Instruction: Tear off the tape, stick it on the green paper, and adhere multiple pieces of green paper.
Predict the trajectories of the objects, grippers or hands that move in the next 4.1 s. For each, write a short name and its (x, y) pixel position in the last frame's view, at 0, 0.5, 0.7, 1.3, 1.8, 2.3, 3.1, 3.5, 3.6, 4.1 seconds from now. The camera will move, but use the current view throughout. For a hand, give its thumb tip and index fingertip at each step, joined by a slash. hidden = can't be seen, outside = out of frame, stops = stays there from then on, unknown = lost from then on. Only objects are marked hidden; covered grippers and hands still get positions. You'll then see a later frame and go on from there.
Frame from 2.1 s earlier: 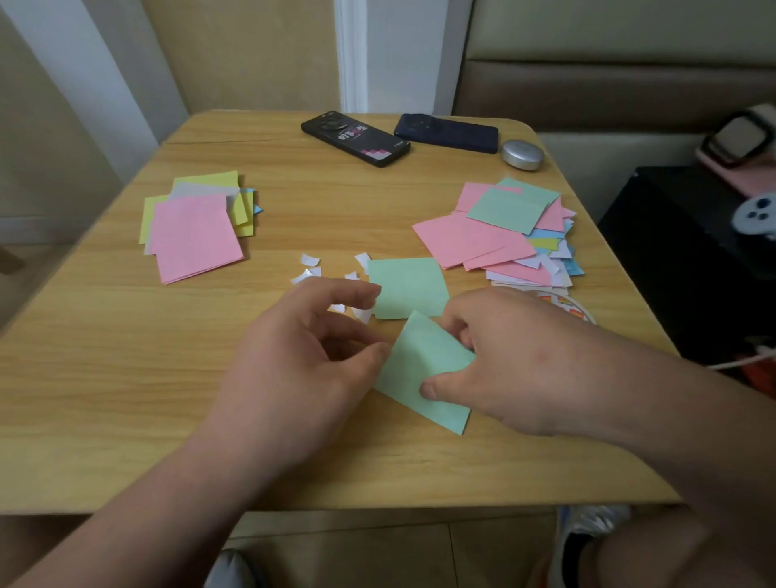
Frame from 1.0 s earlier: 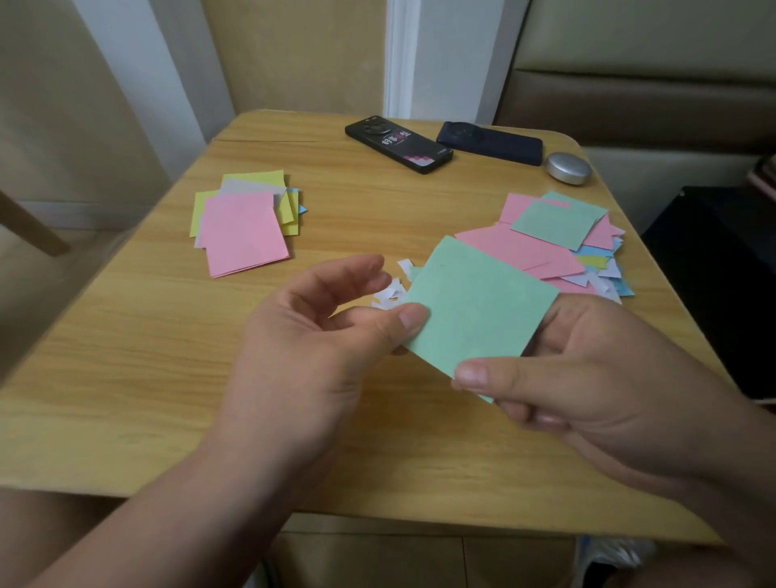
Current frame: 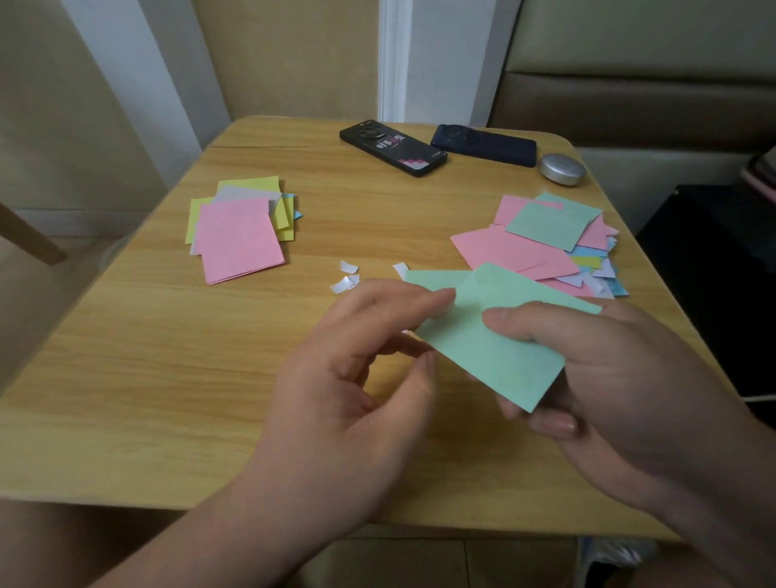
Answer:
green paper with teal printed back: (503, 335) (507, 345) (516, 344) (519, 340) (503, 359) (500, 342) (505, 328) (500, 321) (493, 318) (466, 341)
left hand: (428, 359)/(449, 304) (428, 347)/(442, 317) (426, 345)/(454, 333) (436, 356)/(461, 338) (422, 379)/(388, 186) (383, 363)/(353, 213) (429, 344)/(383, 307) (406, 314)/(413, 330) (395, 301)/(409, 335) (384, 284)/(368, 346)

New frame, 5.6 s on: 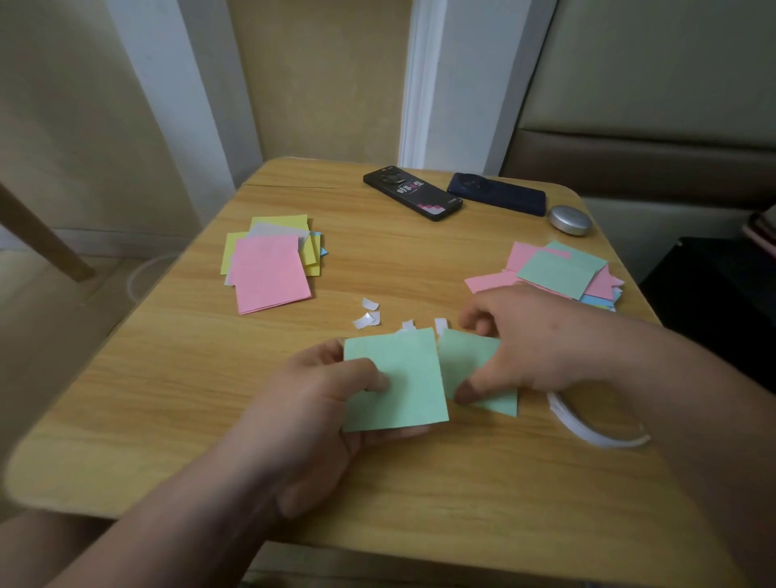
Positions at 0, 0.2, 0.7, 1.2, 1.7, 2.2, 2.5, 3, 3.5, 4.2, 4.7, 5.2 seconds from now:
green paper with teal printed back: (395, 381) (405, 381) (378, 383) (393, 375) (420, 392) (354, 416) (388, 425) (398, 369) (416, 342) (413, 390) (409, 359) (426, 387)
plain green paper square: (478, 370) (485, 376) (470, 367) (472, 327) (513, 410) (490, 290) (444, 318) (480, 310) (456, 413) (475, 403) (487, 419) (487, 428)
left hand: (391, 388)/(400, 357) (402, 384)/(402, 346) (374, 371)/(377, 322) (391, 361)/(380, 316) (419, 374)/(411, 339) (366, 384)/(394, 356) (386, 388)/(429, 313) (390, 347)/(378, 308) (432, 364)/(413, 344) (423, 371)/(435, 330) (419, 374)/(446, 334) (416, 388)/(430, 356)
right hand: (449, 397)/(455, 329) (448, 405)/(471, 340) (451, 345)/(432, 308) (469, 310)/(464, 280) (498, 379)/(508, 395) (489, 280)/(490, 286) (439, 308)/(438, 308) (490, 291)/(468, 283) (460, 393)/(438, 395) (476, 370)/(444, 376) (487, 366)/(438, 375) (519, 396)/(462, 396)

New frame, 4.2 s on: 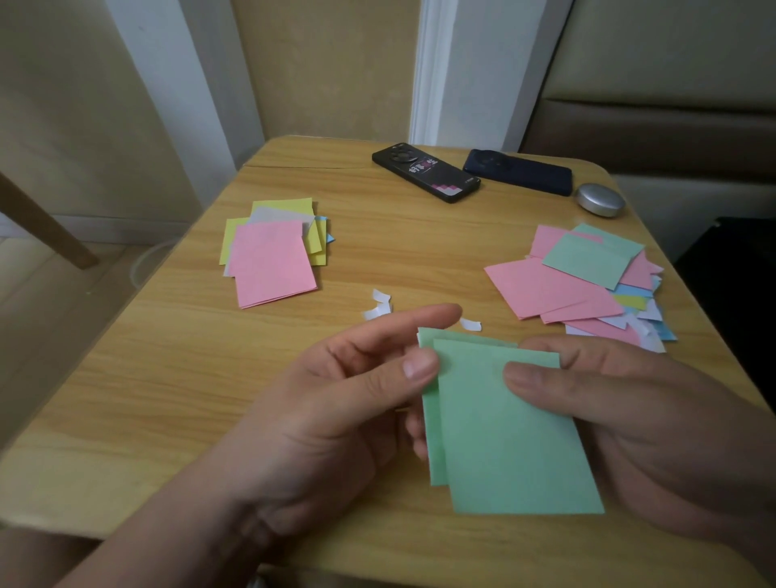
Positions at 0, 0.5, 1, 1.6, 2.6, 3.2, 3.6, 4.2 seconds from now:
green paper with teal printed back: (434, 406) (431, 373) (449, 403) (464, 470) (408, 443) (425, 425) (436, 437) hidden
plain green paper square: (512, 427) (529, 451) (533, 466) (521, 403) (491, 436) (502, 426) (510, 427) (501, 423)
left hand: (448, 387)/(458, 332) (444, 394)/(474, 342) (439, 406)/(454, 365) (440, 432)/(444, 397) (439, 412)/(453, 366) (443, 401)/(455, 352) (449, 408)/(460, 347) (457, 427)/(462, 362)
right hand: (511, 386)/(472, 390) (529, 385)/(464, 390) (579, 434)/(493, 414) (520, 456)/(509, 382) (505, 424)/(445, 398) (509, 412)/(440, 369) (506, 391)/(449, 360) (492, 392)/(432, 342)

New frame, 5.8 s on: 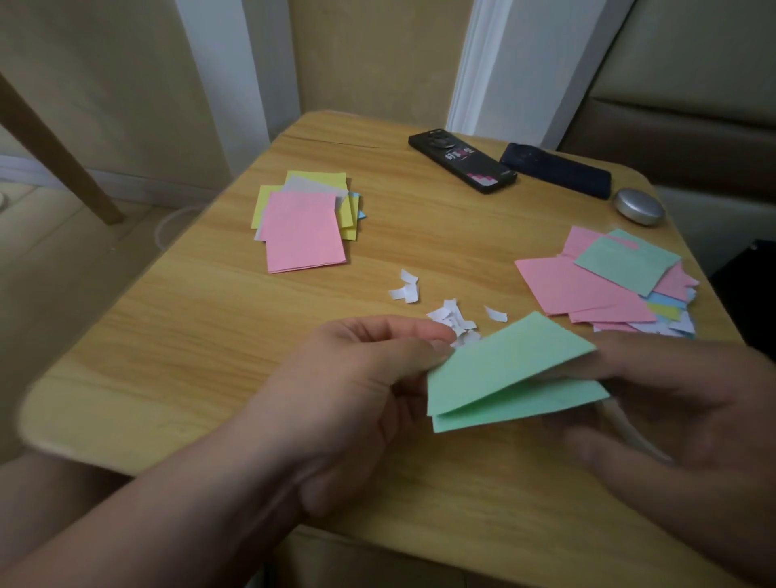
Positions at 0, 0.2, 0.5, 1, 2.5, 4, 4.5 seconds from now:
green paper with teal printed back: (515, 405) (524, 387) (559, 345) (571, 360) outside (629, 335) (575, 315)
plain green paper square: (503, 361) (512, 369) (563, 299) hidden hidden hidden hidden
left hand: (455, 362)/(466, 359) (473, 377)/(476, 369) (475, 333)/(474, 366) (504, 370)/(505, 357) (601, 406)/(578, 415) (558, 290)/(563, 352) (528, 260)/(516, 330)

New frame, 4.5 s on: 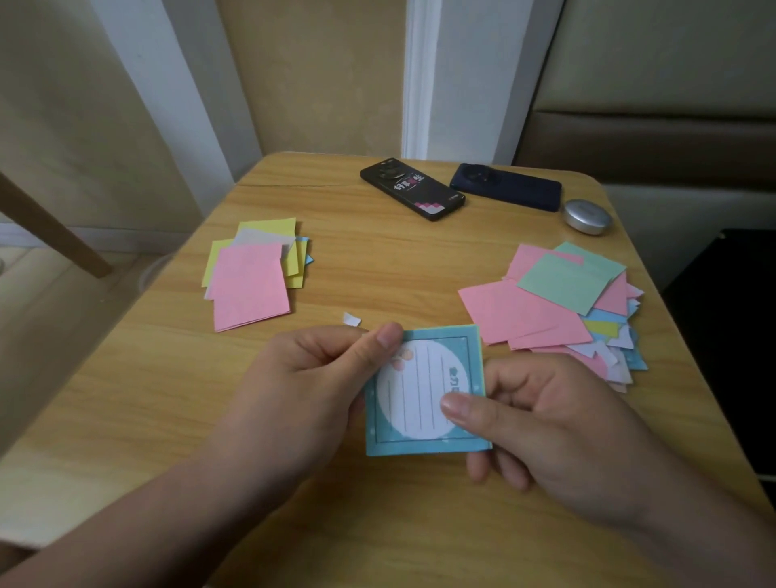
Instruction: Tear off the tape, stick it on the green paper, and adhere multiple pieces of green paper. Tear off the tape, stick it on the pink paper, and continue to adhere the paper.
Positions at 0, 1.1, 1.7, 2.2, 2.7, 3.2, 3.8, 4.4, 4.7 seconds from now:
green paper with teal printed back: (424, 390) hidden hidden (327, 344) (247, 282) stops
white tape backing scraps: (392, 357) (392, 357) (392, 357) (392, 357) (392, 357) (387, 351) (401, 318) (391, 320) (391, 320)
left hand: (404, 326)/(417, 384) (454, 393)/(420, 426) (438, 406)/(437, 396) (181, 239)/(167, 289) (172, 229)/(172, 314) (272, 262)/(295, 305) (286, 241)/(328, 275) (384, 285)/(369, 354) (439, 340)/(410, 404)
right hand: (443, 399)/(451, 432) (493, 379)/(485, 395) (487, 376)/(477, 382) (353, 389)/(352, 389) (331, 303)/(328, 290) (392, 375)/(382, 365) (426, 327)/(406, 319) (575, 303)/(592, 278) (553, 297)/(574, 270)

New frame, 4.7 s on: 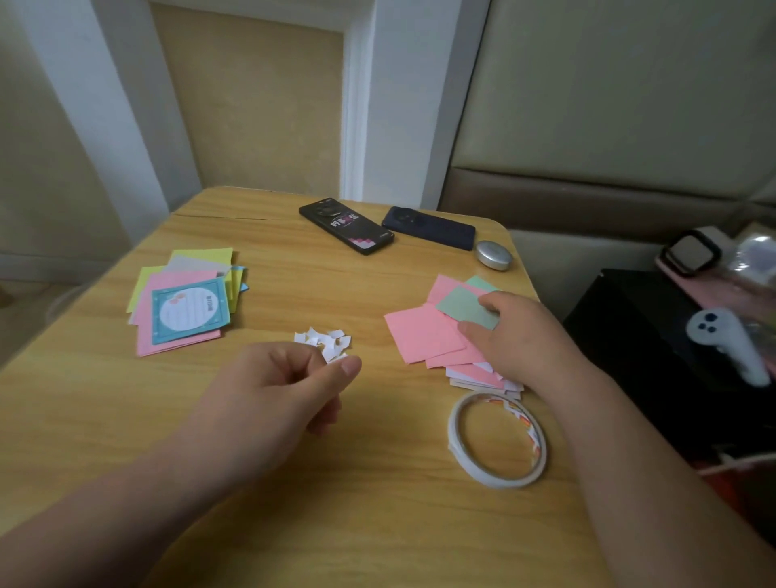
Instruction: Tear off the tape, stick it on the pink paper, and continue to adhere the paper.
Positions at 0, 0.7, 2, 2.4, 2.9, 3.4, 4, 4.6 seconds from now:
pink paper square: (420, 331) (398, 356) (337, 455) stops
pink paper square: hidden hidden (343, 385) (232, 403) (142, 457) stops
pink paper square: hidden hidden (309, 334) (309, 334) (309, 334) (313, 306) (296, 278) (397, 269)
pair of pink paper squares: hidden hidden (298, 414) (298, 414) (339, 392) (338, 366) (398, 364) (426, 299)
left hand: (356, 351)/(331, 411) (357, 351)/(352, 351) (308, 351)/(317, 343) (245, 360)/(231, 374) (257, 365)/(254, 328) (298, 325)/(288, 266) (272, 282)/(273, 277) (315, 314)/(323, 322)
right hand: (463, 320)/(481, 298) (422, 330)/(430, 360) (400, 345)/(387, 353) (359, 372)/(360, 364) (325, 408)/(372, 359) (354, 347)/(351, 336) (408, 341)/(411, 331) (444, 279)/(446, 274)

